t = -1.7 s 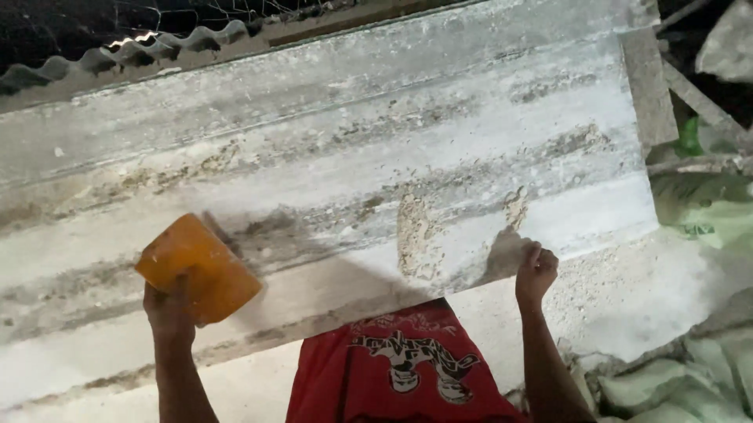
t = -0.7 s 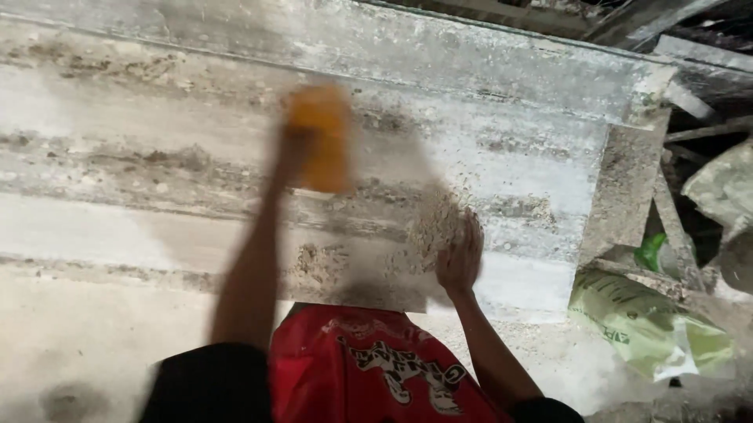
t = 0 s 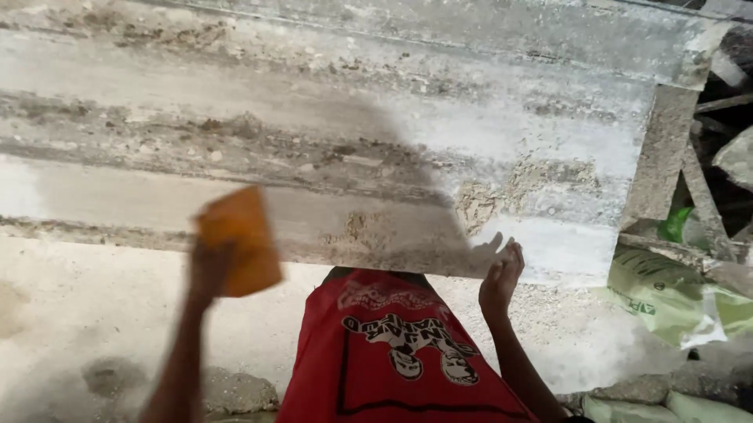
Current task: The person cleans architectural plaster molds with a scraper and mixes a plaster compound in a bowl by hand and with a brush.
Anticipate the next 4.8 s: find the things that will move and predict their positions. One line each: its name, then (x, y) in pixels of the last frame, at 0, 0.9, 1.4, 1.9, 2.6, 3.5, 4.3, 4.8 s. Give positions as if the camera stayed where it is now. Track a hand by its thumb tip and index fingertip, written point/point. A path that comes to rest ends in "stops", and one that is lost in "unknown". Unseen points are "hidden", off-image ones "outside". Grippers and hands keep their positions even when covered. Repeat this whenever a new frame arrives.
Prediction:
orange plastic scraper: (240, 242) (435, 190) (543, 222) (472, 256) (460, 224) (555, 198) (507, 135) (628, 169)
left hand: (235, 241)/(225, 236) (431, 185)/(415, 171) (530, 230)/(544, 212) (471, 270)/(479, 274) (457, 242)/(473, 242) (548, 218)/(564, 212) (505, 169)/(500, 124) (610, 194)/(603, 183)
right hand: (495, 261)/(503, 245) (589, 308)/(589, 302) (579, 288)/(567, 281) (603, 277)/(585, 267) (618, 270)/(612, 260) (613, 265)/(600, 256) (591, 257)/(573, 258) (560, 250)/(546, 256)

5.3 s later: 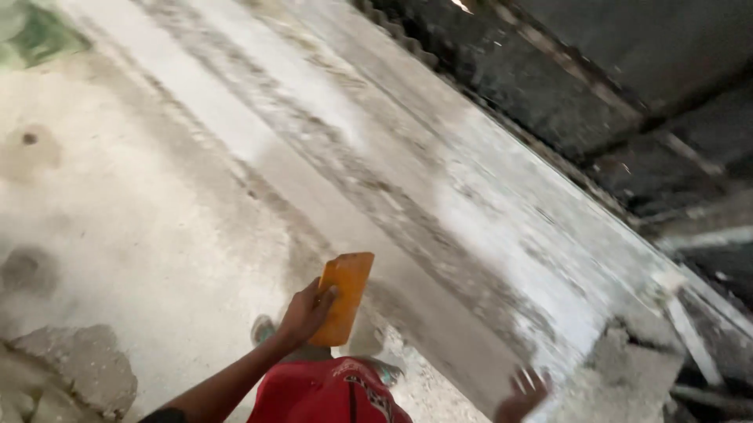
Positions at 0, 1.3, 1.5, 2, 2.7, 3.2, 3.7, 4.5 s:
orange plastic scraper: (341, 298) outside outside outside outside outside outside outside
left hand: (337, 294)/(339, 293) outside outside outside outside outside outside outside
right hand: (546, 384)/(545, 373) (61, 159)/(61, 175) (2, 141)/(16, 149) outside outside outside outside outside

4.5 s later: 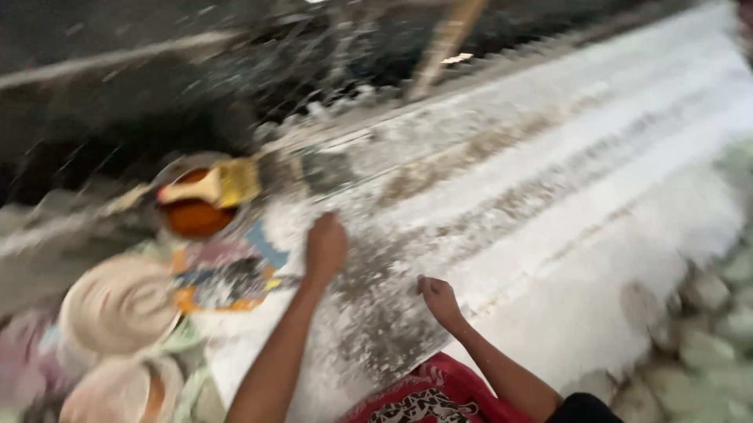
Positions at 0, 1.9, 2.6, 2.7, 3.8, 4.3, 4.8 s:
long olive-green cornice mold: (506, 103) (615, 204) (618, 262) (614, 260) (582, 292) (559, 282) (559, 282)
long teal-green cornice mold: hidden (495, 147) (495, 147) (495, 147) (495, 147) (538, 130) (538, 160)
right hand: (420, 279)/(417, 292) (558, 231)/(554, 239) (579, 286)/(570, 286) (582, 286)/(573, 291) (592, 284)/(598, 285) (495, 226)/(491, 216) (555, 163)/(533, 167)

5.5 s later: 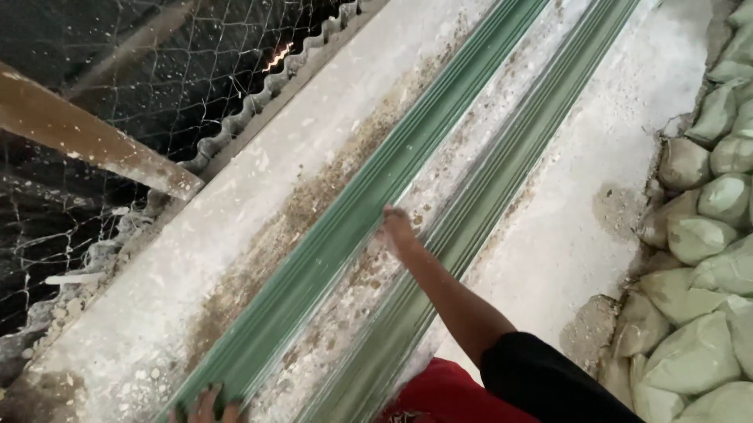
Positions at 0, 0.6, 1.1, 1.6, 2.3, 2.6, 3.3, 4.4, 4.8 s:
long teal-green cornice mold: (371, 194) (341, 215) (355, 198) (351, 187) (346, 161) stops
left hand: (247, 392)/(235, 394) (265, 398)/(246, 405) outside outside outside outside outside outside outside
right hand: (386, 222)/(389, 211) (376, 210)/(379, 211) (398, 170)/(408, 173) (378, 177)/(390, 188) outside outside outside outside outside

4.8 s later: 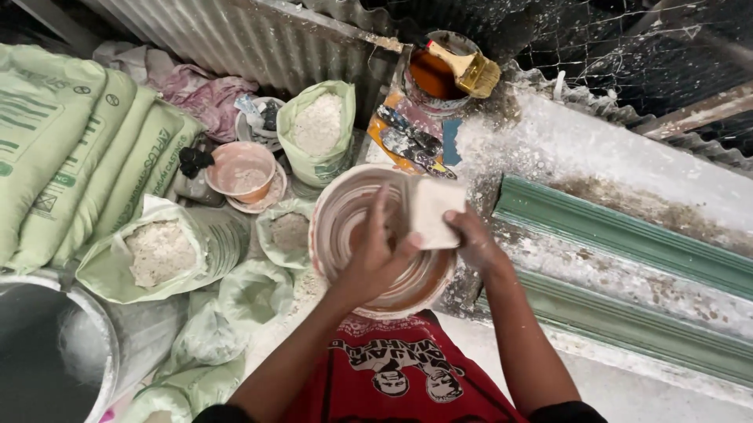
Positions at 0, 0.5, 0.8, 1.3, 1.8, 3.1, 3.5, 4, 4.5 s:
large plaster-coated orange bucket: (382, 242) (382, 242) (382, 242) (382, 242) (382, 242) (376, 264) (384, 263) (384, 266) (371, 262)
white square plaster-coated scoop: (437, 213) (413, 224) (411, 229) (414, 225) (465, 170) hidden hidden hidden (417, 207)
left hand: (420, 241)/(385, 184) (398, 224)/(390, 190) (392, 228)/(387, 199) (343, 202)/(345, 190) (262, 218)/(219, 220) (348, 207)/(355, 190) (348, 206)/(353, 193) (362, 223)/(347, 169) (358, 221)/(349, 186)
right hand: (448, 217)/(439, 196) (412, 234)/(425, 202) (413, 239)/(427, 205) (445, 227)/(430, 196) (479, 168)/(493, 158) (389, 197)/(386, 164) (369, 203)/(365, 190) (373, 224)/(365, 175) (400, 217)/(399, 180)

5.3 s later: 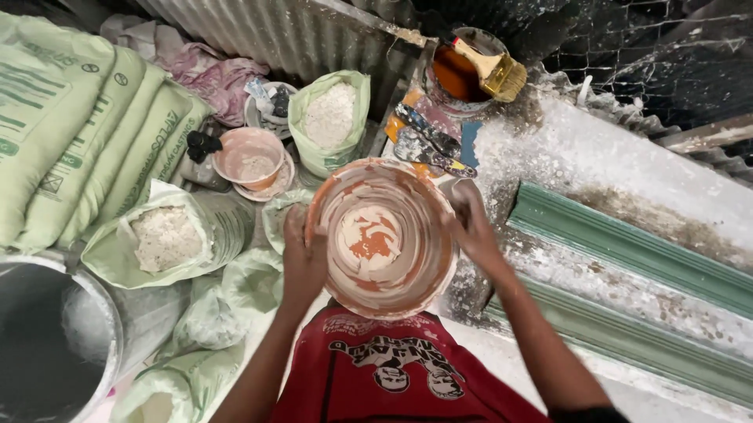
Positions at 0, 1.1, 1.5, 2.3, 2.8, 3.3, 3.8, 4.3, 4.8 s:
large plaster-coated orange bucket: (381, 239) (374, 243) (380, 249) (389, 257) (398, 252) (398, 252) (397, 256) (383, 253) (379, 248)
putty knife with yellow-marked handle: (434, 156) (434, 156) (434, 156) (439, 185) (466, 167) (414, 230) (404, 232) (410, 225) (439, 256)
left hand: (315, 224)/(295, 202) (307, 242)/(295, 227) (349, 211)/(341, 190) (331, 258)/(311, 233) (361, 255)/(325, 227) (402, 236)/(386, 212) (384, 244)/(380, 219) (394, 250)/(389, 227) (401, 257)/(406, 252)
right hand: (442, 219)/(450, 193) (417, 203)/(425, 176) (428, 247)/(442, 208) (447, 201)/(457, 189) (482, 186)/(491, 176) (419, 245)/(421, 229) (447, 202)/(444, 194) (444, 210)/(440, 199) (436, 199)/(434, 188)

